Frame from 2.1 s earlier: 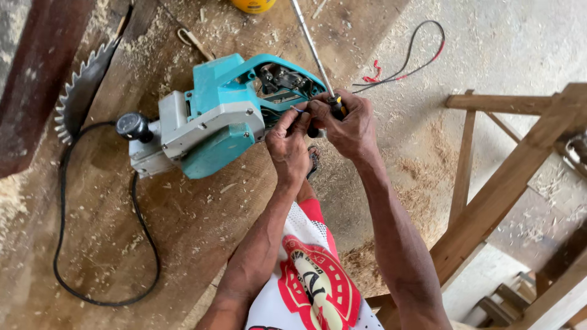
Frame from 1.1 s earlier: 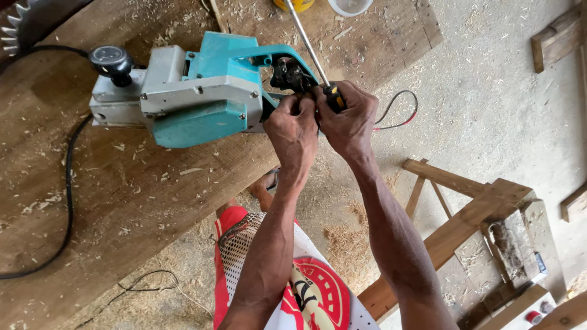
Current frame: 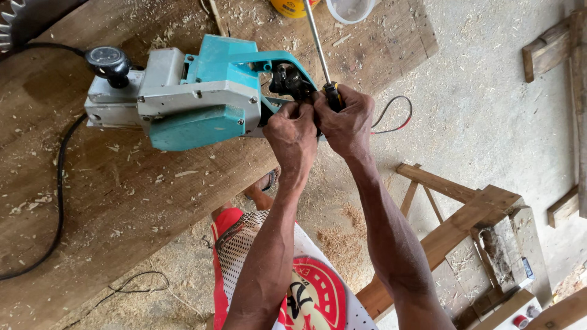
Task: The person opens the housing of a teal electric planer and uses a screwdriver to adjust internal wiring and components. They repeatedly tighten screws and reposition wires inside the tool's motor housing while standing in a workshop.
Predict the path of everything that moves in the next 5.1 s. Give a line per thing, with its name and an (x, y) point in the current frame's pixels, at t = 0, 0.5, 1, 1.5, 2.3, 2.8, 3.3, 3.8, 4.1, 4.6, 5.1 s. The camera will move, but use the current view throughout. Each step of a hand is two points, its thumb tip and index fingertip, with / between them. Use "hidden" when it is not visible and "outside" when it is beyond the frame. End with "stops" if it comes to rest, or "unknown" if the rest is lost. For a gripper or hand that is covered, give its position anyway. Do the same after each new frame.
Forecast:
screwdriver with black and yellow handle: (322, 60) (325, 62) (327, 69) (318, 72) (269, 99) (281, 77) (322, 78) (292, 95) (306, 78) (318, 76) (319, 75)
black power cord with rubber sleeve: (383, 130) (382, 131) (315, 145) (314, 146) (370, 123) (368, 127) (361, 127) stops
left hand: (307, 102)/(310, 113) (305, 103)/(310, 111) (306, 101)/(311, 107) (303, 104)/(307, 106) (290, 109)/(296, 111) (277, 105)/(283, 106) (288, 105)/(293, 101) (293, 107)/(299, 101) (293, 104)/(297, 99) (290, 102)/(289, 98) (294, 113)/(290, 101)
right hand: (319, 93)/(324, 107) (318, 93)/(322, 106) (322, 99)/(321, 102) (317, 105)/(317, 97) (299, 125)/(309, 99) (292, 117)/(305, 98) (311, 106)/(311, 98) (303, 116)/(309, 99) (307, 107)/(310, 96) (307, 103)/(307, 97) (309, 106)/(305, 99)

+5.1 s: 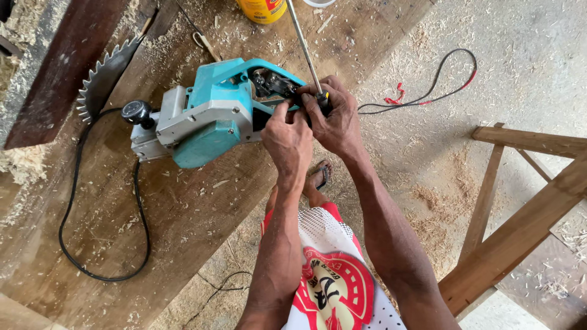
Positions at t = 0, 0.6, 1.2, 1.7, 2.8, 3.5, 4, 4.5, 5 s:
screwdriver with black and yellow handle: (310, 66) (304, 67) (356, 91) (324, 149) (330, 139) (325, 132) (330, 129) (329, 122) (328, 122)
black power cord with rubber sleeve: (370, 107) (367, 106) (325, 132) (330, 129) (336, 126) (338, 115) (338, 114) (338, 111) (337, 109)
left hand: (298, 108)/(294, 99) (298, 108)/(295, 102) (306, 108)/(299, 101) (307, 102)/(299, 97) (313, 97)/(308, 93) (314, 89)/(304, 87) (317, 90)/(300, 81) (316, 88)/(298, 79) (316, 84)/(308, 78)
right hand: (308, 98)/(304, 92) (307, 97)/(302, 94) (344, 123)/(356, 111) (331, 181)/(334, 162) (340, 166)/(341, 149) (328, 165)/(329, 145) (335, 161)/(339, 143) (342, 157)/(336, 137) (334, 157)/(333, 135)

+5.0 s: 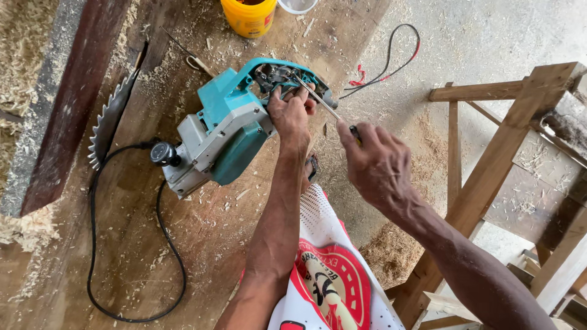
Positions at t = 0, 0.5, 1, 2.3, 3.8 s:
screwdriver with black and yellow handle: (334, 114) (336, 120) (335, 120) (314, 126) (317, 126)
left hand: (306, 83)/(296, 79) (305, 86)/(297, 83) (302, 79)/(295, 77) (261, 81)/(271, 70) (274, 89)/(274, 85)
right hand: (347, 143)/(341, 124) (349, 138)/(345, 121) (342, 124)/(333, 123) (322, 150)/(322, 135) (323, 147)/(331, 135)

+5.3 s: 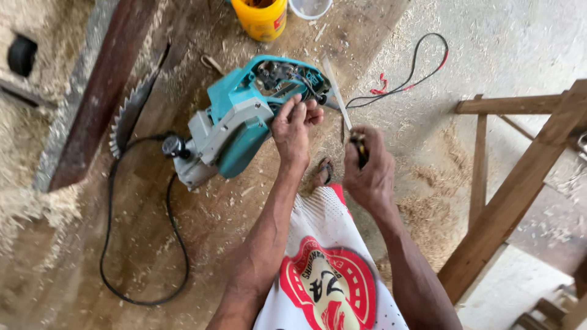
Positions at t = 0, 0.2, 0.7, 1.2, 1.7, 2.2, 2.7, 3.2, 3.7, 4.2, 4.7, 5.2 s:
screwdriver with black and yellow handle: (345, 115) (345, 59) (256, 71) (256, 65) (257, 73) (259, 71) (263, 76) (273, 83) (276, 82) (289, 79) (273, 70) (260, 50)
black power cord with rubber sleeve: (334, 104) (334, 104) (363, 112) (332, 145) (333, 137) (338, 109) stops
left hand: (299, 102)/(301, 93) (304, 97)/(301, 87) (306, 76)/(299, 74) (299, 64)/(297, 61) (300, 74)/(295, 73) (292, 59)/(297, 57) (292, 63)/(293, 61) (290, 63)/(291, 61) (291, 64)/(292, 61) (296, 60)/(296, 58) stops
right hand: (350, 143)/(357, 128) (339, 96)/(344, 90) (295, 70)/(305, 58) (291, 58)/(295, 44) (281, 58)/(288, 42) (281, 48)/(280, 36) (282, 52)/(279, 48) (288, 52)/(280, 58) (290, 49)/(279, 51) (293, 44)/(284, 51) (293, 37)/(284, 43) (291, 44)/(285, 46)

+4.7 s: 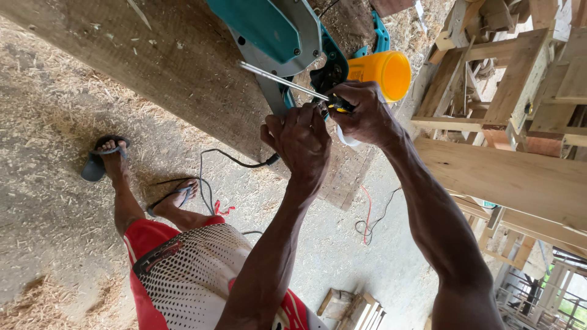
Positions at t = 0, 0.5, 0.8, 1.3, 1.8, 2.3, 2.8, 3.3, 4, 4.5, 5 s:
screwdriver with black and yellow handle: (301, 88) (328, 74) (299, 84) (296, 81) (292, 90) (300, 84) (297, 75) (302, 91) (352, 144) (311, 166) (303, 172)
black power cord with rubber sleeve: (271, 159) (271, 160) (271, 161) (266, 163) (262, 173) (282, 183) (283, 182) (263, 176) (299, 170) (300, 168) (295, 166)
left hand: (318, 109)/(316, 112) (318, 111)/(316, 111) (319, 112)/(315, 110) (317, 126)/(314, 115) (316, 136)/(313, 129) (321, 123)/(317, 106) (317, 109)/(318, 97) (316, 113)/(321, 94) (303, 126)/(308, 110) (299, 127)/(300, 111) (295, 123)/(298, 106)
right hand: (332, 110)/(328, 101) (330, 107)/(329, 101) (327, 110)/(329, 100) (326, 111)/(327, 98) (327, 116)/(325, 101) (335, 110)/(332, 96) (334, 102)/(331, 94) (333, 108)/(328, 98) (329, 165)/(336, 152) (313, 197)/(319, 176) (306, 200)/(308, 181)

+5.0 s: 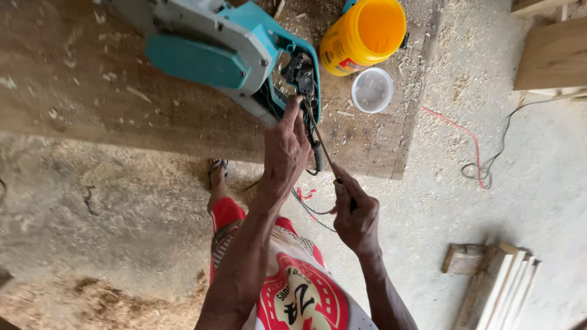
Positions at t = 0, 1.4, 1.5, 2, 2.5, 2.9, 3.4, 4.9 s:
screwdriver with black and yellow handle: (328, 159) (304, 74) (301, 73) (333, 96) (323, 89) (342, 145) (276, 163) (281, 154)
black power cord with rubber sleeve: (317, 158) (283, 168) (284, 170) (323, 167) (322, 165) (312, 137) (322, 157) (322, 157)
left hand: (304, 115)/(303, 97) (280, 109)/(295, 93) (281, 107)/(296, 92) (278, 115)/(295, 95) (272, 118)/(292, 94) (277, 106)/(296, 89) (278, 104)/(291, 88) (284, 110)/(297, 89)
right hand: (339, 186)/(337, 167) (298, 105)/(306, 112) (298, 107)/(305, 112) (303, 105)/(307, 118) (297, 108)/(302, 122) (319, 133)/(319, 140) (260, 189)/(276, 182) (251, 179)/(279, 166)

